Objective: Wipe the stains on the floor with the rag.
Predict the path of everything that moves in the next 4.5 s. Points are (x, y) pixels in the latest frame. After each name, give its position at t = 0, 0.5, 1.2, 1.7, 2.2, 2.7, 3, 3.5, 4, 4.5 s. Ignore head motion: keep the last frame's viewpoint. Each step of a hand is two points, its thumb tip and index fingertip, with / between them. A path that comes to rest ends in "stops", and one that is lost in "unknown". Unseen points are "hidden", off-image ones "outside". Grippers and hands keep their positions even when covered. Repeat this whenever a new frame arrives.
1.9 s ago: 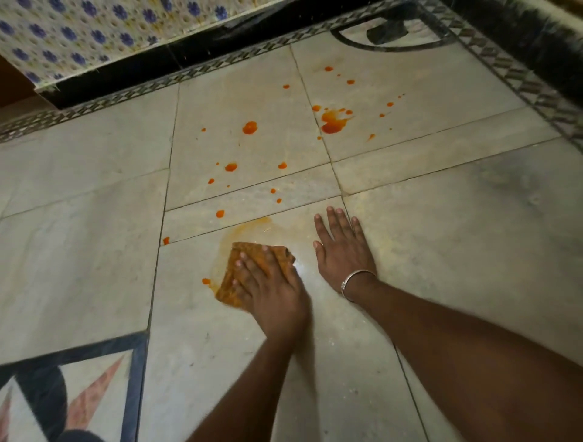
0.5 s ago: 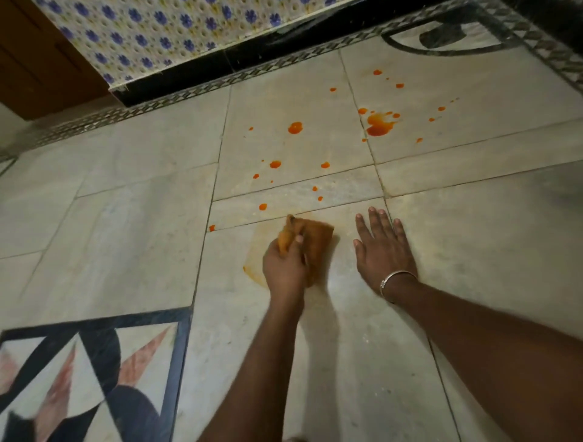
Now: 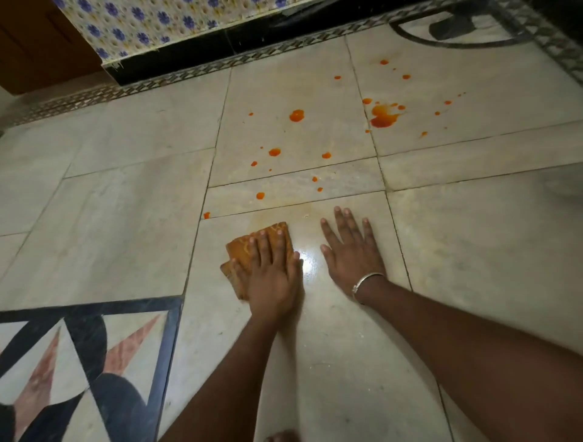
orange rag: (256, 255) (229, 268) (298, 241) (220, 249) (267, 292) (293, 228) (289, 191) (301, 77) (316, 160) (329, 165)
left hand: (293, 255)/(275, 229) (259, 253)/(236, 238) (325, 247)/(314, 220) (246, 237)/(222, 226) (301, 282)/(275, 270) (256, 210)/(280, 206) (288, 188)/(279, 171) (291, 73)/(295, 66) (310, 145)/(310, 137) (353, 170)/(347, 152)
right hand: (325, 245)/(327, 216) (327, 245)/(328, 220) (337, 239)/(345, 214) (339, 241)/(345, 215) (338, 243)/(345, 217) (342, 242)/(338, 219) (336, 217)/(339, 194) (358, 112)/(353, 89) (364, 160)/(365, 142) (367, 173)/(370, 155)

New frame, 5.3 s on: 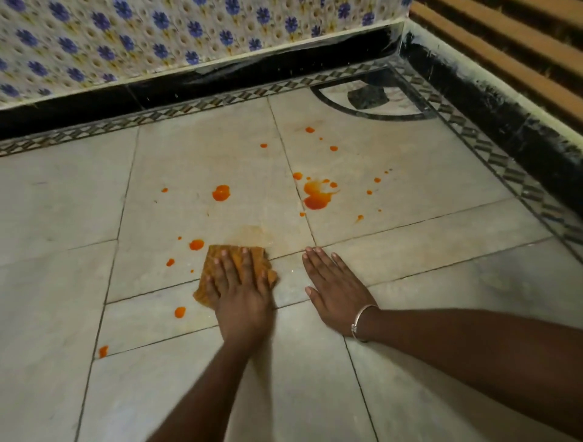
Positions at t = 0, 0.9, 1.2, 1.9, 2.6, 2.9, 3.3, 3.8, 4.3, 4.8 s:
orange rag: (235, 274) (231, 266) (264, 277) (254, 326) (173, 307) (129, 339) (130, 314) (95, 332) (150, 391) (225, 328)
left hand: (259, 274)/(241, 252) (254, 265)/(239, 244) (293, 280)/(277, 253) (282, 340)/(272, 312) (212, 298)/(187, 273) (167, 319)/(136, 302) (163, 297)/(136, 282) (133, 312)/(102, 299) (194, 349)/(147, 355) (202, 318)/(217, 312)
right hand: (309, 286)/(308, 253) (310, 286)/(309, 253) (310, 286)/(308, 254) (304, 282)/(304, 250) (225, 304)/(225, 269) (229, 304)/(228, 269) (229, 304)/(228, 271) (229, 304)/(229, 270) (228, 305)/(228, 270) (243, 275)/(240, 263)

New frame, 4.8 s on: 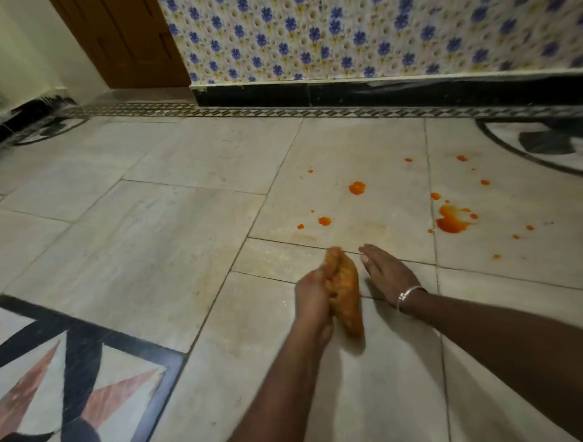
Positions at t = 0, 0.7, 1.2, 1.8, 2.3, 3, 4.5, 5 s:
orange rag: (343, 291) (437, 227) (519, 228) (514, 246) (522, 236) (569, 240) (471, 213) (439, 198)
left hand: (328, 274)/(342, 275) (451, 219)/(444, 206) (558, 194)/(554, 188) (568, 268)/(559, 241) (575, 255)/(558, 227) outside (438, 166)/(421, 174) (465, 204)/(457, 187)
right hand: (365, 258)/(361, 249) (491, 262)/(491, 252) outside (572, 284)/outside (580, 287)/outside outside outside (515, 255)/(529, 237)

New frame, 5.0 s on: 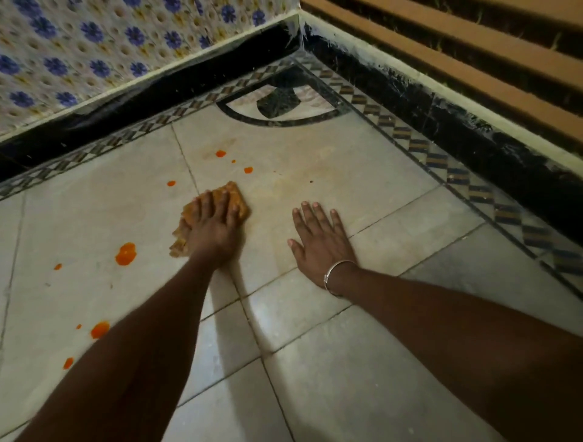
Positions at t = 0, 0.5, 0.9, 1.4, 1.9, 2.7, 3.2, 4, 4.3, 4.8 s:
orange rag: (210, 217) (226, 212) (253, 220) (252, 227) (241, 256) (239, 269) (209, 172) (146, 191) (166, 209) (154, 191)
left hand: (234, 209)/(223, 192) (254, 207)/(238, 189) (285, 220)/(267, 196) (283, 224)/(264, 201) (272, 238)/(243, 222) (235, 261)/(249, 275) (132, 156)/(211, 140) (143, 172)/(130, 162) (164, 198)/(168, 181) (128, 229)/(134, 219)
right hand: (293, 239)/(298, 210) (293, 240)/(299, 210) (295, 238)/(299, 208) (295, 238)/(299, 208) (294, 238)/(300, 209) (300, 237)/(301, 221) (208, 148)/(232, 143) (135, 164)/(131, 157) (127, 144)/(119, 139) (174, 115)/(164, 114)

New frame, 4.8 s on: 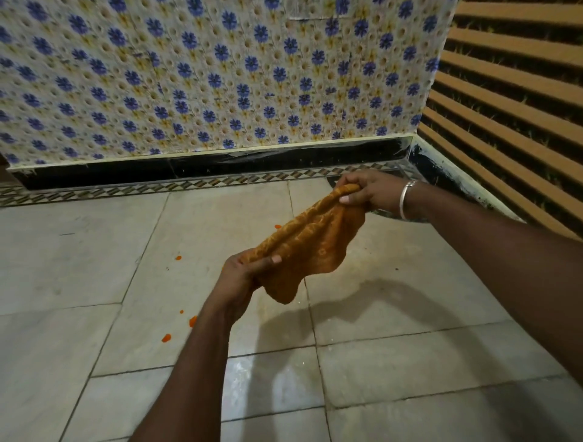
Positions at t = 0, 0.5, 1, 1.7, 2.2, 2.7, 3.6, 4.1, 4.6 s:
orange rag: (309, 242) (308, 261) (281, 254) (303, 248) (273, 285) (212, 314) (178, 346) (155, 365) (151, 372)
left hand: (279, 260)/(279, 253) (288, 212)/(293, 209) (251, 209)/(253, 209) (301, 263)/(304, 240) (267, 292)/(274, 283) (200, 335)/(206, 301) (208, 328)/(181, 312) (188, 341)/(161, 333) (185, 344)/(159, 340)
right hand: (343, 199)/(334, 196) (327, 271)/(320, 258) (302, 245)/(287, 220) (299, 227)/(300, 238) (287, 278)/(280, 278) (226, 311)/(234, 287) (249, 313)/(253, 286) stops

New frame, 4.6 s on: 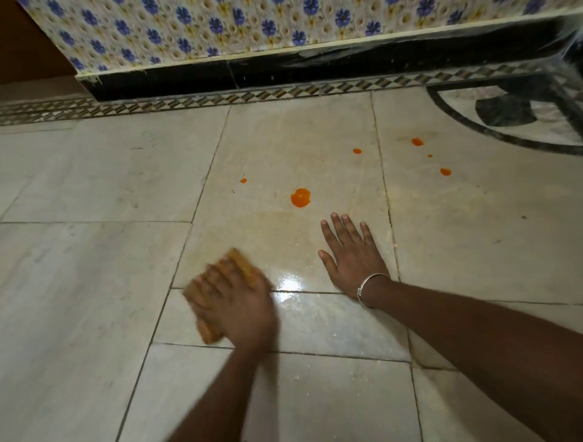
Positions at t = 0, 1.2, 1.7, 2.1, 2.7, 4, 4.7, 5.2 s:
orange rag: (224, 293) (308, 232) (241, 146) (230, 180) (302, 203) (297, 191) (279, 168) (272, 206)
left hand: (255, 273)/(229, 264) (269, 200)/(296, 205) (255, 135)/(233, 135) (234, 176)/(228, 156) (287, 171)/(269, 171) (321, 194)/(305, 173) (305, 173)/(286, 153) (268, 174)/(272, 191)
right hand: (324, 250)/(328, 221) (367, 171)/(356, 194) (335, 158)/(342, 156) (325, 159)/(329, 147) (340, 179)/(343, 164) (337, 201)/(341, 179) stops

